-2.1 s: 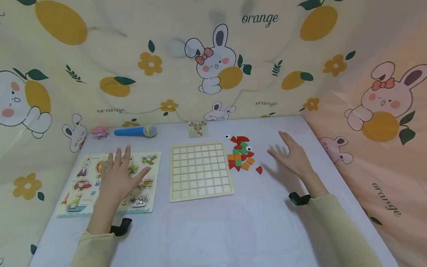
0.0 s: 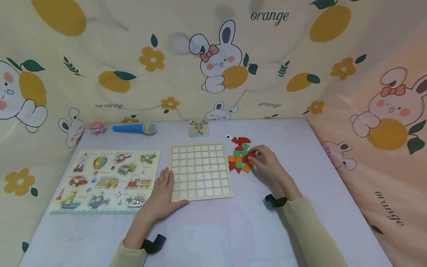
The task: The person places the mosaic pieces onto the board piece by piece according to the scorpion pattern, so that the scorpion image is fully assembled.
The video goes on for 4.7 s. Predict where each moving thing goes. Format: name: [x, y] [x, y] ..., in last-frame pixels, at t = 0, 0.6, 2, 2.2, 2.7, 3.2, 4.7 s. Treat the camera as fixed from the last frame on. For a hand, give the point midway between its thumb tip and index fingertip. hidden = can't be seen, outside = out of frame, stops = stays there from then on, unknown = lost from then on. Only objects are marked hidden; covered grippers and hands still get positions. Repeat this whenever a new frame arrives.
red quarter-circle tile: [251, 154] [223, 150] [220, 153] stops
red quarter-circle tile: [247, 140] [247, 140] [247, 140] [247, 140] [247, 140] [250, 139] [213, 144]
right hand: [252, 155] [224, 152] [244, 136] [253, 139] [251, 141] [251, 140] [215, 144]

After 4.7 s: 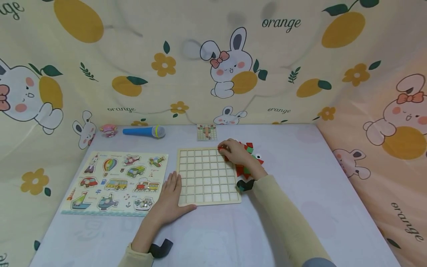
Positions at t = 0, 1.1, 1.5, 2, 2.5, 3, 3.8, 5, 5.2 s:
right hand: [223, 149] [222, 148] [222, 150] [217, 153] [223, 152] [224, 153] [245, 141] [257, 149] [256, 149]

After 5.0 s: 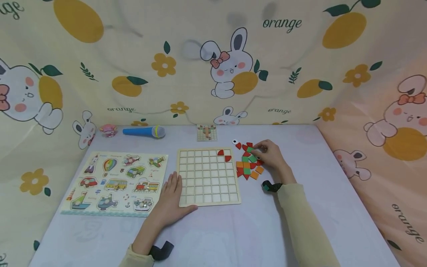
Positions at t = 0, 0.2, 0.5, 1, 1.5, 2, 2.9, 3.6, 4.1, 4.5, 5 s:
green square tile: [250, 150] [251, 149] [253, 147] [232, 150] [220, 157] stops
white eye tile: [234, 142] [234, 142] [234, 142] [234, 142] [234, 142] [234, 142] [234, 142] [235, 141] [223, 143] [212, 151] [212, 151]
right hand: [257, 150] [256, 149] [257, 148] [237, 152] [225, 157] [224, 158] [239, 143] [239, 141] [226, 145] [216, 152] [215, 152]

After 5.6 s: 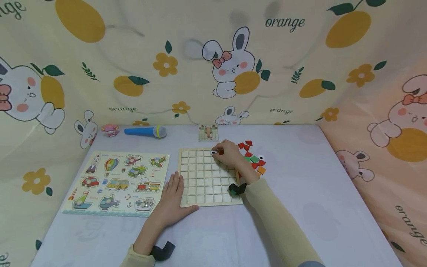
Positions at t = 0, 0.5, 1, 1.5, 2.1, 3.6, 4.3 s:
red quarter-circle tile: [249, 143] [249, 143] [249, 143] [249, 142] [251, 142] [217, 158] [215, 159]
right hand: [216, 153] [217, 152] [247, 145] [255, 142] [256, 143] [221, 159] [222, 159]

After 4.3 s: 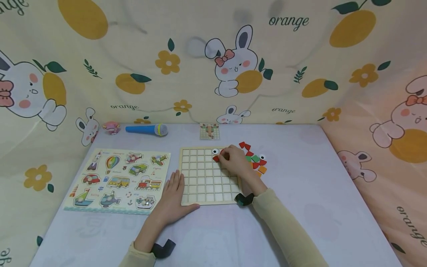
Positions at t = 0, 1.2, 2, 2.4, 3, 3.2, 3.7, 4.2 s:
right hand: [223, 158] [219, 159] [235, 149] [260, 147] [267, 156] [266, 157] [268, 155] [268, 151]

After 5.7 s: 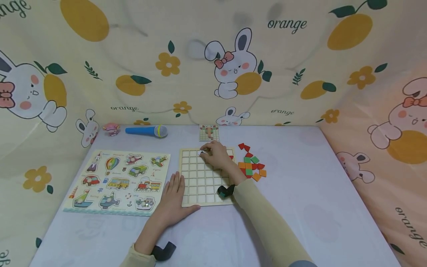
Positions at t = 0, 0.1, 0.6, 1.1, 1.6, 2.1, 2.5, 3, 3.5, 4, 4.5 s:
right hand: [204, 153] [204, 153] [203, 151] [229, 150] [255, 147] [252, 146] [254, 144] stops

